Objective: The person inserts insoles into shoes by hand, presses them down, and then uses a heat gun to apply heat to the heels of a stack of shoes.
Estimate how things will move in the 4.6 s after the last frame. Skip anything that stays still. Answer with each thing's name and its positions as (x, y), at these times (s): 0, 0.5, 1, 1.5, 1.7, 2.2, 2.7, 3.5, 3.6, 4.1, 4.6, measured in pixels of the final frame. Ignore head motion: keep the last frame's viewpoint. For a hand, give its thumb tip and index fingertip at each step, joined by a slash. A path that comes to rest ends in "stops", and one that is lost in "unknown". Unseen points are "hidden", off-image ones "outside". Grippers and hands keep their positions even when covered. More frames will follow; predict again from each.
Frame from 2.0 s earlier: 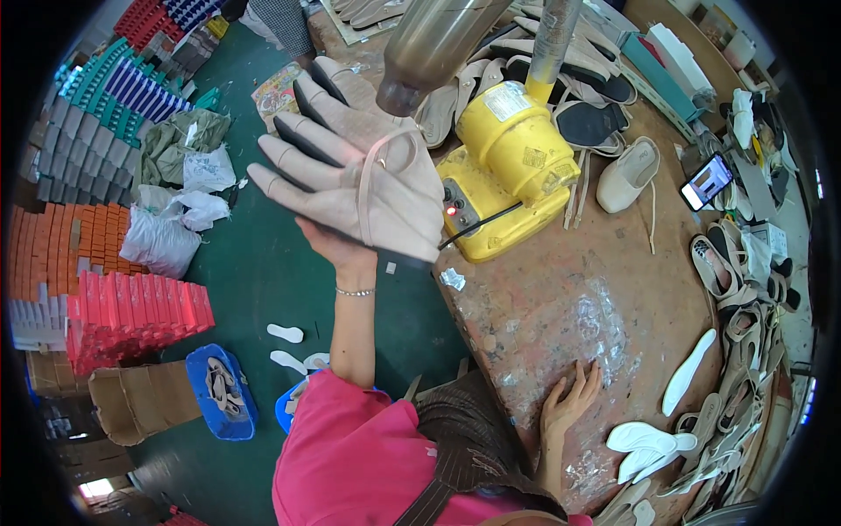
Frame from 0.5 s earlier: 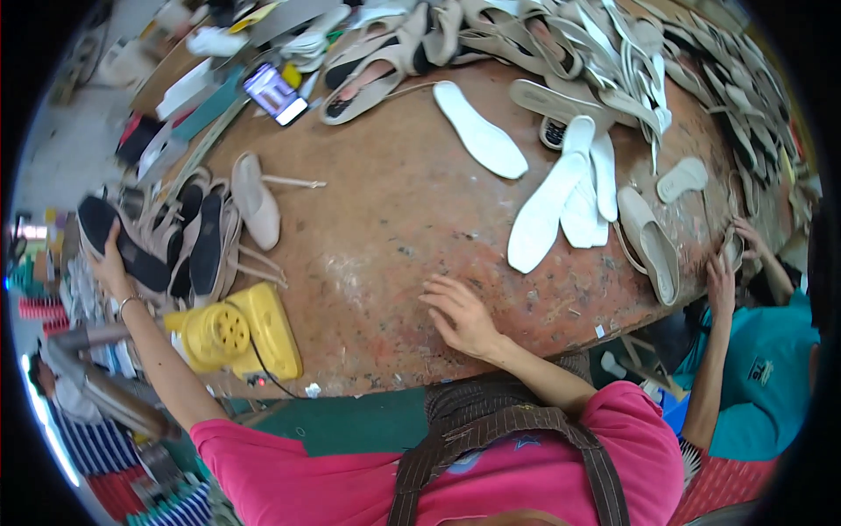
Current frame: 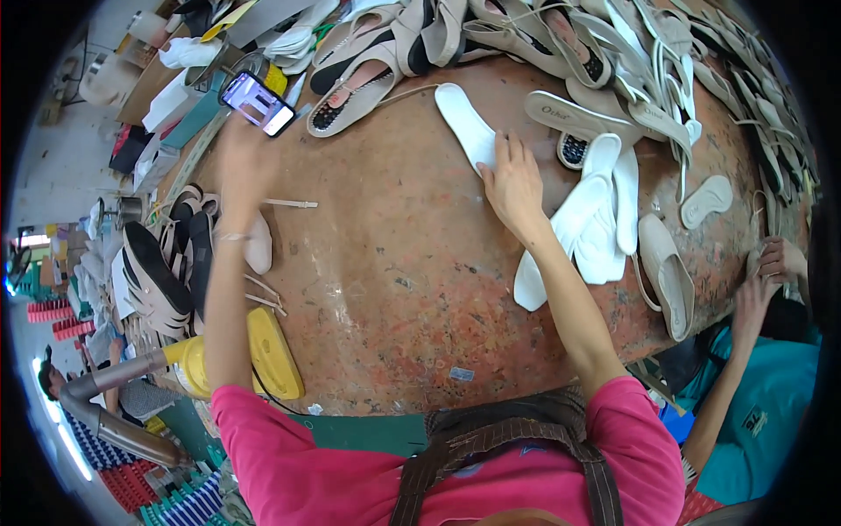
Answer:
beige slingback shoe: (355, 92) (360, 127) (449, 367) (449, 365) (446, 366) (447, 368) (450, 365) (469, 329) (470, 324) (469, 319) (459, 313)
white and beige insole: (470, 129) (546, 265) (564, 352) (447, 371) (449, 365) (449, 368) (453, 364) (471, 342) (473, 338) (469, 323) (464, 319)
left hand: (261, 152)/(253, 131) (346, 176)/(339, 168) (416, 400)/(391, 383) (412, 388)/(385, 371) (409, 384)/(387, 370) (407, 374)/(394, 368) (389, 369)/(391, 369) (511, 403)/(498, 377) (510, 403)/(497, 377) (509, 402)/(502, 379) (499, 388)/(483, 372)
right hand: (490, 169)/(502, 141) (538, 299)/(528, 250) (569, 336)/(557, 285) (440, 381)/(424, 379) (435, 378)/(418, 378) (439, 377)/(424, 371) (457, 380)/(435, 369) (466, 349)/(450, 323) (462, 337)/(449, 304) (466, 353)/(461, 319) (451, 342)/(448, 326)

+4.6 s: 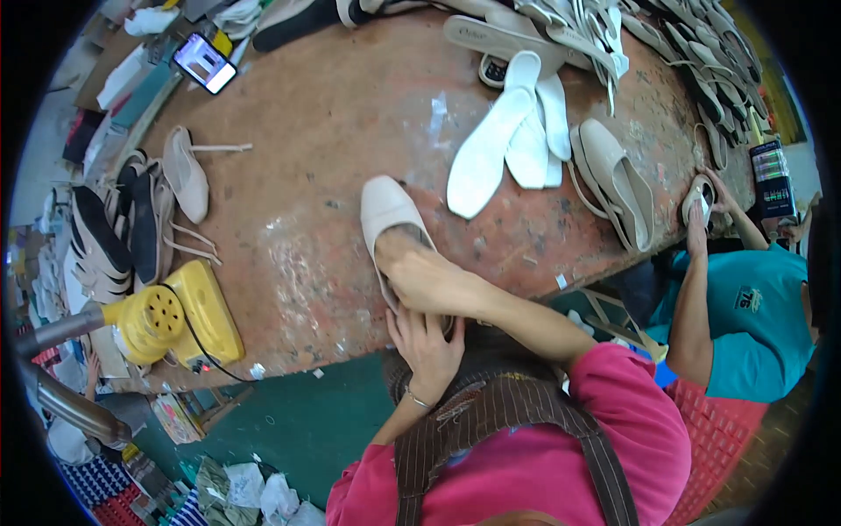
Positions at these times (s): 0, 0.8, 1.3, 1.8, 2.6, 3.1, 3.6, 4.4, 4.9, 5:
beige slingback shoe: (399, 237) (278, 267) stops
white and beige insole: (405, 243) (333, 264) (283, 279) (283, 279) (283, 279) (283, 279) (283, 279) (283, 279) hidden hidden
beige slingback shoe: hidden outside (432, 270) (438, 273) (440, 272) (448, 241) (443, 222) (453, 217) (223, 213) (248, 248)
white and beige insole: (491, 138) (530, 182) (596, 208) (442, 276) (432, 277) (444, 257) (437, 234) (322, 237) (235, 242) (258, 265)
white and beige insole: (527, 145) (527, 145) (527, 145) (527, 145) (527, 145) (527, 145) (527, 145) (527, 145) (525, 126) (519, 125)
left hand: (452, 319)/(431, 298) outside (390, 309)/(422, 284) (377, 309)/(347, 292) (358, 289)/(358, 288) (449, 320)/(434, 328) (481, 325)/(466, 289) (486, 315)/(470, 288) (307, 279)/(300, 290) (291, 288)/(284, 296)
right hand: (392, 264)/(388, 247) (526, 184)/(528, 150) (618, 179)/(574, 168) (423, 300)/(407, 292) (414, 309)/(394, 303) (461, 203)/(454, 176) (446, 244)/(434, 207) (435, 228)/(440, 203) (517, 122)/(549, 111) (511, 125)/(543, 110)

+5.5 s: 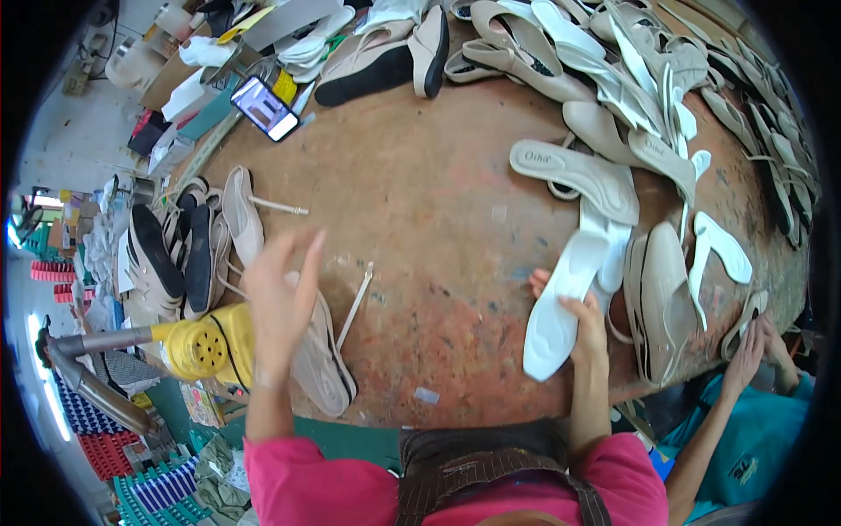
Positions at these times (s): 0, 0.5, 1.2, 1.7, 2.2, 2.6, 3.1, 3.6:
beige slingback shoe: (428, 50) (425, 92) (442, 409) (441, 401) (451, 389) (465, 374) (481, 355) (483, 347)
white and beige insole: (562, 305) (586, 344) (458, 394) (459, 388) (459, 372) (471, 390) (485, 348) hidden
left hand: (324, 245)/(317, 236) (421, 133)/(418, 130) (404, 389)/(383, 364) (401, 366)/(397, 361) (397, 370)/(396, 376) (494, 435)/(486, 417) (491, 424)/(490, 395) (491, 420)/(488, 399)
right hand: (560, 300)/(556, 264) (627, 315)/(581, 278) (440, 397)/(428, 386) (432, 393)/(414, 378) (461, 382)/(454, 368) (483, 403)/(477, 395) (479, 370)/(487, 338) (476, 348)/(493, 308)

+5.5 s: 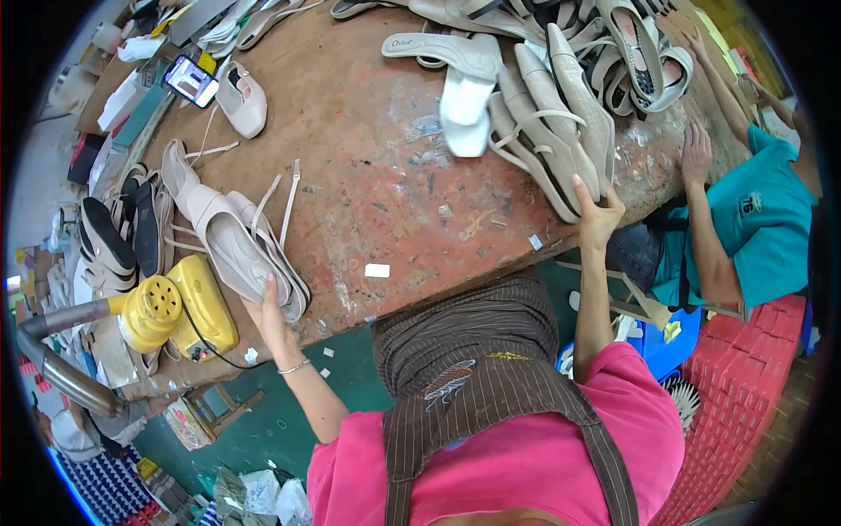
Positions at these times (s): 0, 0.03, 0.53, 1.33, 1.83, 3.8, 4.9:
beige slingback shoe: (279, 256) (279, 256) (279, 256) (279, 256) (279, 256) (304, 381) (199, 391)
beige slingback shoe: (263, 250) (263, 250) hidden hidden hidden (290, 397) (194, 408)
beige slingback shoe: (234, 241) (233, 242) (233, 251) (233, 251) (233, 251) (260, 402) (180, 426)
stack of beige slingback shoes: (559, 129) (547, 128) (348, 178) (333, 194) (362, 219) (358, 148) (361, 140)
beige slingback shoe: (528, 151) (517, 154) (327, 219) (293, 244) (176, 275) (247, 403) (185, 431)
left hand: (268, 277)/(243, 275) (267, 278)/(236, 281) (390, 232)/(375, 210) (350, 249)/(328, 242) (181, 277)/(164, 269) (297, 447)/(293, 429) (205, 426)/(195, 405)
right hand: (570, 178)/(582, 165) (567, 181)/(575, 172) (418, 239)/(417, 208) (425, 250)/(419, 235) (421, 266)/(412, 249) (410, 200)/(402, 168) (408, 189)/(405, 161)

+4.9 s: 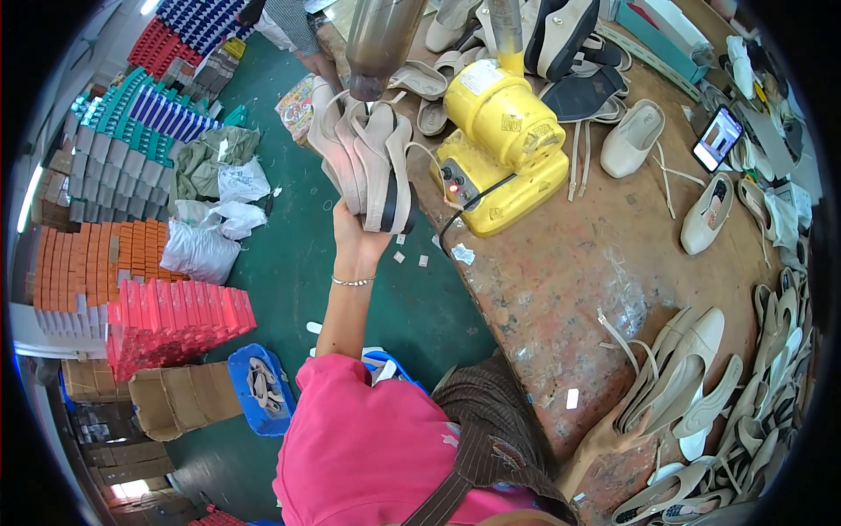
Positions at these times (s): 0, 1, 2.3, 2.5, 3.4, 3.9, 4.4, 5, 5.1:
beige slingback shoe: (398, 171) (404, 241) hidden hidden hidden hidden hidden hidden hidden
beige slingback shoe: (376, 168) (380, 230) hidden hidden hidden hidden hidden hidden hidden
beige slingback shoe: (352, 160) (361, 219) hidden hidden hidden hidden hidden hidden hidden
stack of beige slingback shoes: (673, 368) (671, 373) (652, 364) (674, 373) (498, 294) (422, 287) (416, 245) (353, 149) (356, 142)
beige slingback shoe: (331, 147) (333, 212) (523, 17) (615, 49) hidden hidden hidden hidden hidden
left hand: (353, 184)/(376, 165) (344, 261)/(369, 246) outside (673, 129)/(669, 72) (409, 300)/(454, 254) unknown
right hand: (629, 403)/(653, 407) (626, 406)/(651, 409) (600, 408)/(626, 409) (625, 414)/(648, 416) (548, 386)/(547, 356) (511, 340)/(492, 324) (505, 319)/(502, 293) (587, 347)/(591, 334) unknown

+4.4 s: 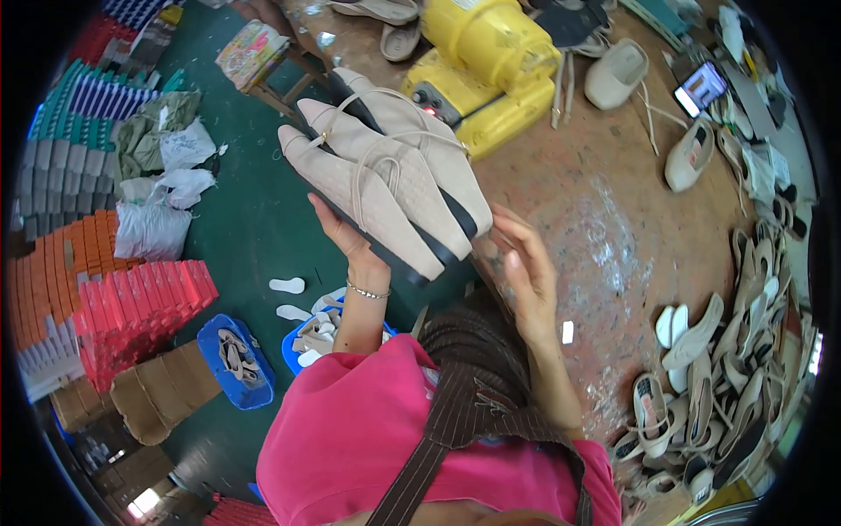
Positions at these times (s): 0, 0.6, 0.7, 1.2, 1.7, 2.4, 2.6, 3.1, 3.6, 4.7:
stack of beige slingback shoes: (388, 178) (309, 75) (313, 68) (313, 90) (302, 119) (560, 83) hidden outside hidden hidden
beige slingback shoe: (690, 155) (690, 155) (690, 155) (690, 155) (690, 155) (690, 155) (690, 155) (690, 155) (683, 148) (581, 316)
white and beige insole: (694, 333) (694, 333) (694, 333) (694, 333) (694, 333) (694, 333) (694, 333) (694, 333) (696, 325) (596, 348)
left hand: (305, 195)/(333, 159) (247, 100)/(270, 72) (249, 92)/(273, 66) (233, 132)/(256, 97) (224, 174)/(250, 126) (493, 138)/(489, 58) unknown
right hand: (501, 252)/(494, 223) (574, 278)/(577, 265) unknown

